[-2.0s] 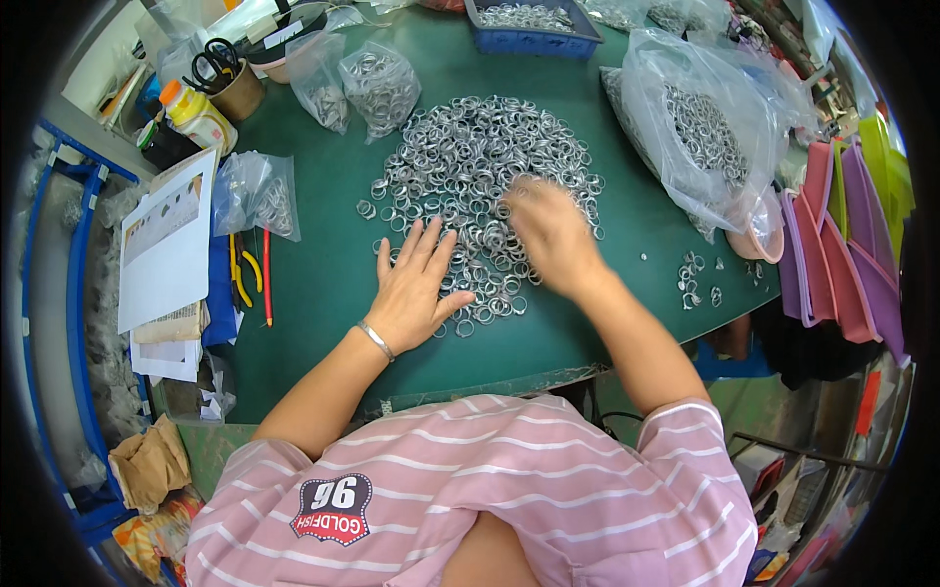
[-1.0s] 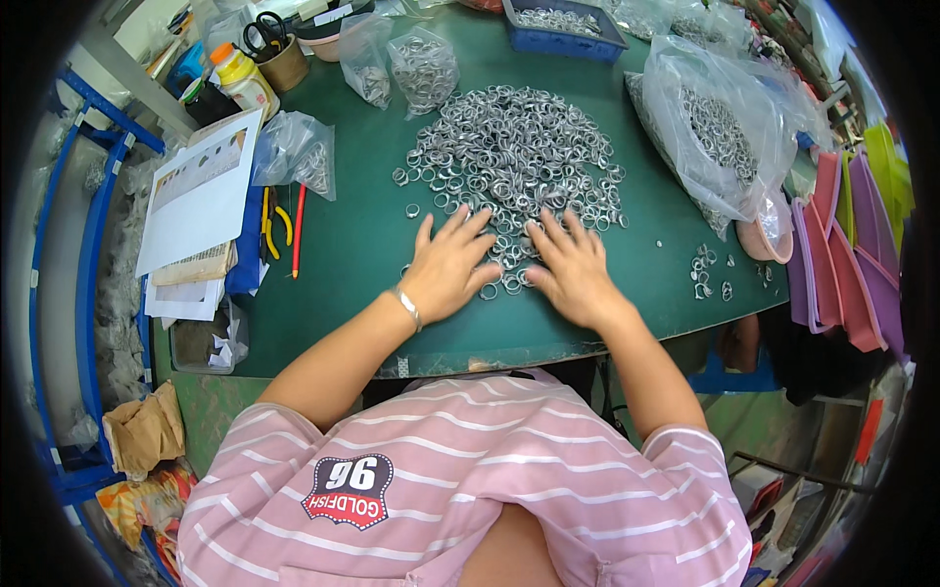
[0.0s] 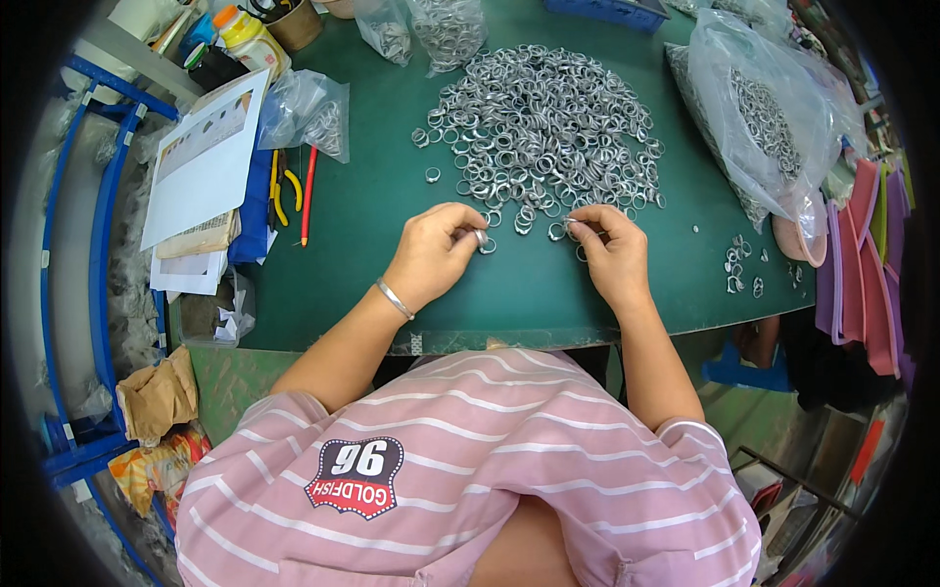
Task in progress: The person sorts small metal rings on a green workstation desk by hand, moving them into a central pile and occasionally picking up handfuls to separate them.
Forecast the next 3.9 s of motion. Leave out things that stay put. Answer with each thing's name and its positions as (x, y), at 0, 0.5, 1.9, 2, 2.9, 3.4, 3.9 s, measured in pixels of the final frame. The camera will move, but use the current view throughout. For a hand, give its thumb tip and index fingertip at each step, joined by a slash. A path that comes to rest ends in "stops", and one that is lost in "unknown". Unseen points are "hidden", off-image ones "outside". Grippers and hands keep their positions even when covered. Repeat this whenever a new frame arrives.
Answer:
thin silver metal ring: (568, 226) (568, 256) (541, 282) stops
silver metal ring: hidden (423, 242) (443, 238) (465, 238) (501, 233) (506, 238) (506, 241)
left hand: (474, 235)/(482, 226) (495, 261)/(504, 252) (449, 243)/(445, 230) (471, 243)/(468, 229) (503, 247)/(501, 223) (508, 252)/(511, 217) (509, 251)/(512, 232)
right hand: (572, 225)/(572, 216) (579, 253)/(573, 242) (557, 245)/(556, 236) (556, 243)/(560, 235) (535, 260)/(542, 250) (523, 254)/(530, 234) (533, 249)/(532, 242)

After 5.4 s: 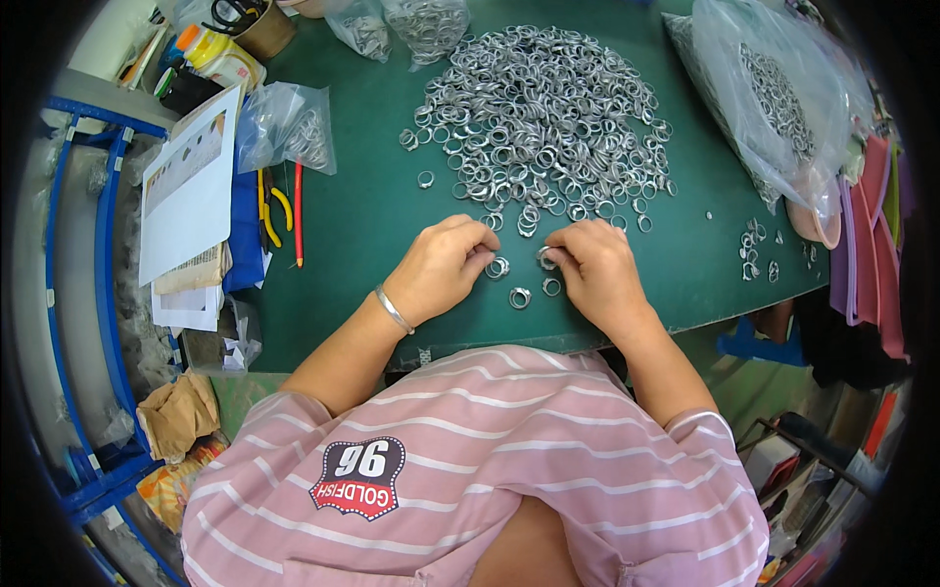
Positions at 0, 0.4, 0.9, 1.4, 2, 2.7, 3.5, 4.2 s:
silver metal ring: (496, 267) (533, 261) hidden hidden hidden hidden hidden hidden
silver metal ring: (546, 258) (575, 259) hidden hidden hidden hidden hidden hidden
left hand: (490, 262)/(494, 245) (514, 274)/(523, 249) (522, 268)/(526, 257) (523, 269)/(527, 259) (519, 263)/(525, 252) (518, 232)/(524, 208) (496, 204)/(501, 189) (495, 188)/(504, 177)
right hand: (549, 256)/(550, 250) (600, 238)/(596, 228) (603, 260)/(602, 247) (590, 278)/(589, 269) (602, 240)/(604, 225) (574, 229)/(575, 204) (567, 194)/(569, 187) (578, 218)/(583, 205)

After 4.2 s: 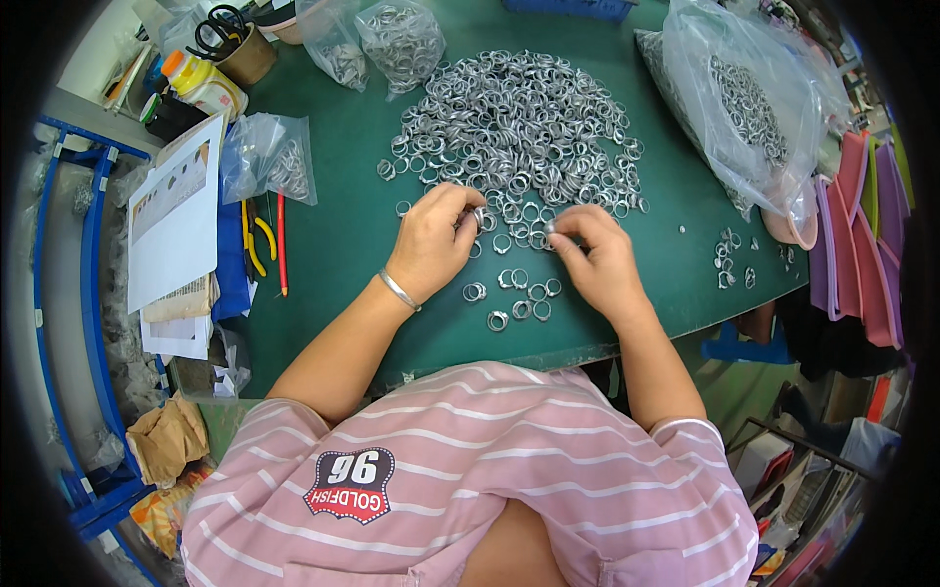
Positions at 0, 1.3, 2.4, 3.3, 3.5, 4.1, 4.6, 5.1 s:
left hand: (470, 215)/(479, 203) (455, 229)/(460, 216) (442, 237)/(444, 228) (452, 233)/(460, 221) (448, 230)/(453, 217) (422, 240)/(432, 220) (435, 240)/(438, 229) (454, 276)/(451, 226)
right hand: (552, 240)/(556, 228) (510, 212)/(509, 201) (526, 212)/(517, 200) (522, 229)/(518, 210) (516, 231)/(515, 213) (546, 212)/(539, 202) (518, 252)/(518, 231) (529, 272)/(543, 223)

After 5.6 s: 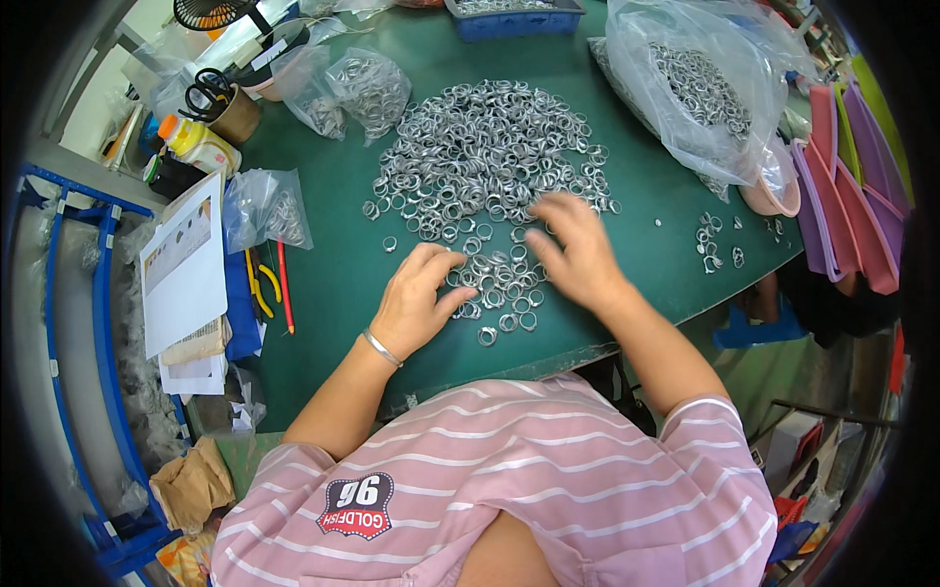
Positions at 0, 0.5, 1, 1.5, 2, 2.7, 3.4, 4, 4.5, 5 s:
left hand: (467, 296)/(465, 260) (478, 292)/(465, 258) (476, 279)/(461, 253) (506, 322)/(498, 270) (482, 311)/(483, 278) (479, 316)/(481, 300) (502, 309)/(507, 291) (495, 309)/(493, 304) (513, 328)/(516, 315) (500, 315)/(502, 306)
right hand: (527, 241)/(532, 209) (527, 262)/(520, 245) (501, 280)/(505, 257) (504, 315)/(492, 258) (534, 306)/(518, 272) (540, 301)/(531, 287) (547, 295)/(544, 285) (542, 314)/(532, 304) (546, 295)/(540, 285) (556, 269)/(543, 256)

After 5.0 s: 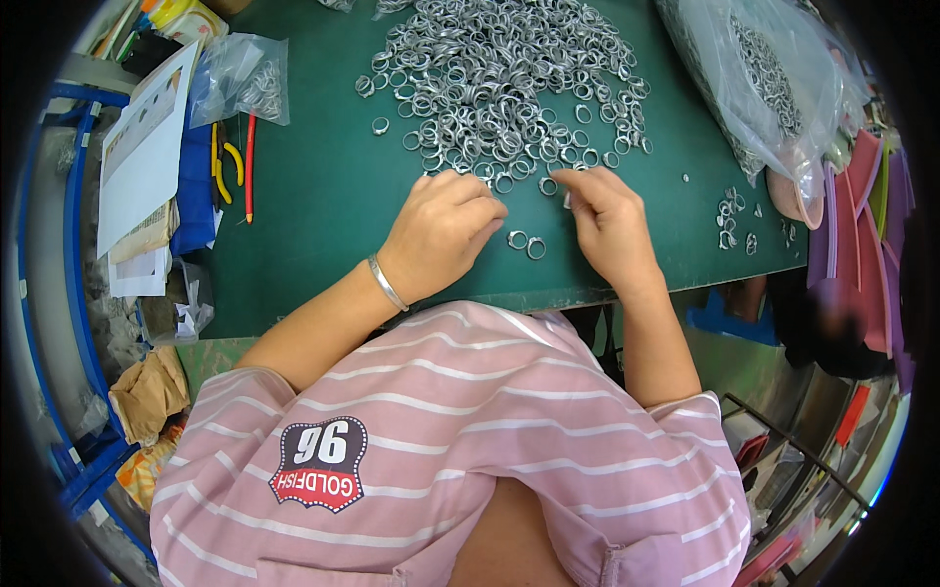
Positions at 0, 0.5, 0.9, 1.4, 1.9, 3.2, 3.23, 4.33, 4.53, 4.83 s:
silver metal ring: (517, 239) (521, 246) (514, 267) stops
silver metal ring: (536, 248) (537, 250) (523, 269) stops
silver metal ring: hidden hidden hidden hidden hidden (483, 223) (483, 223) (463, 249) stops
left hand: (497, 230)/(502, 220) (506, 257)/(517, 242) (499, 268)/(506, 258) (489, 221)/(497, 197) (486, 223)/(493, 208) (478, 222)/(487, 214) (478, 223)/(487, 215) (456, 248)/(464, 242) (448, 226)/(455, 214) (463, 227)/(469, 205)
right hand: (571, 194)/(559, 175) (548, 258)/(543, 232) (523, 277)/(522, 254) (550, 205)/(550, 191) (571, 225)/(564, 210) (526, 192)/(526, 175) (524, 187)/(525, 169) (536, 192)/(532, 180) (535, 195)/(529, 183) (509, 190)/(501, 180)

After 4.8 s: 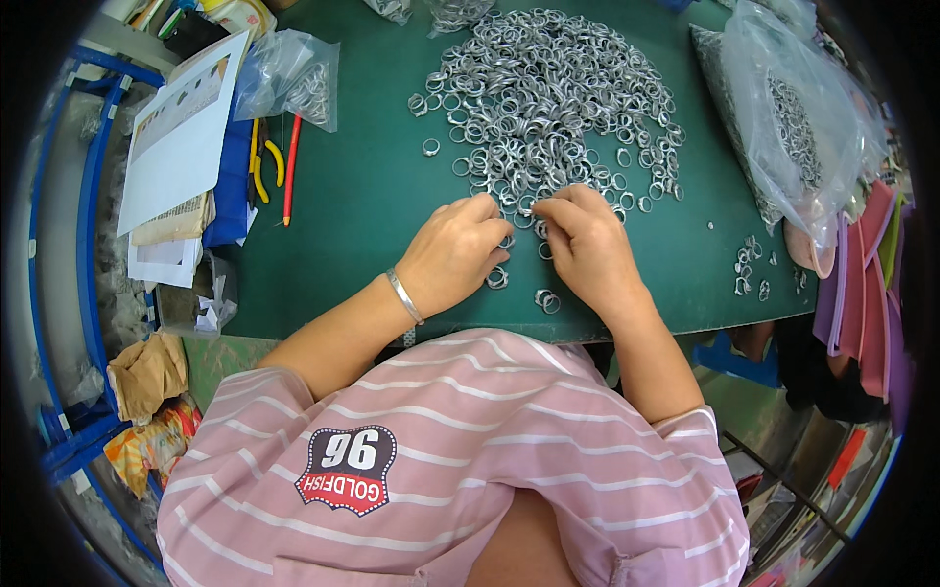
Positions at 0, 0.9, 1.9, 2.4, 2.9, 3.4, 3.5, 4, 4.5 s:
silver metal ring: hidden (475, 222) (462, 231) (502, 247) stops
silver metal ring: hidden hidden hidden (548, 207) (590, 247) (582, 252) (579, 257) (592, 262) (587, 278)
left hand: (499, 255)/(509, 235) (458, 221)/(468, 212) (472, 239)/(465, 224) (479, 212)/(475, 194) (475, 213)/(477, 204) (474, 211)/(480, 197) (478, 215)/(487, 203) (537, 265)/(554, 254) (547, 263)/(562, 253)
right hand: (547, 224)/(541, 213) (562, 227)/(569, 224) (509, 227)/(496, 210) (561, 207)/(554, 196) (601, 243)/(593, 232) (592, 258)/(584, 239) (589, 261)/(582, 242) (601, 267)/(599, 249) (612, 232)/(619, 224)

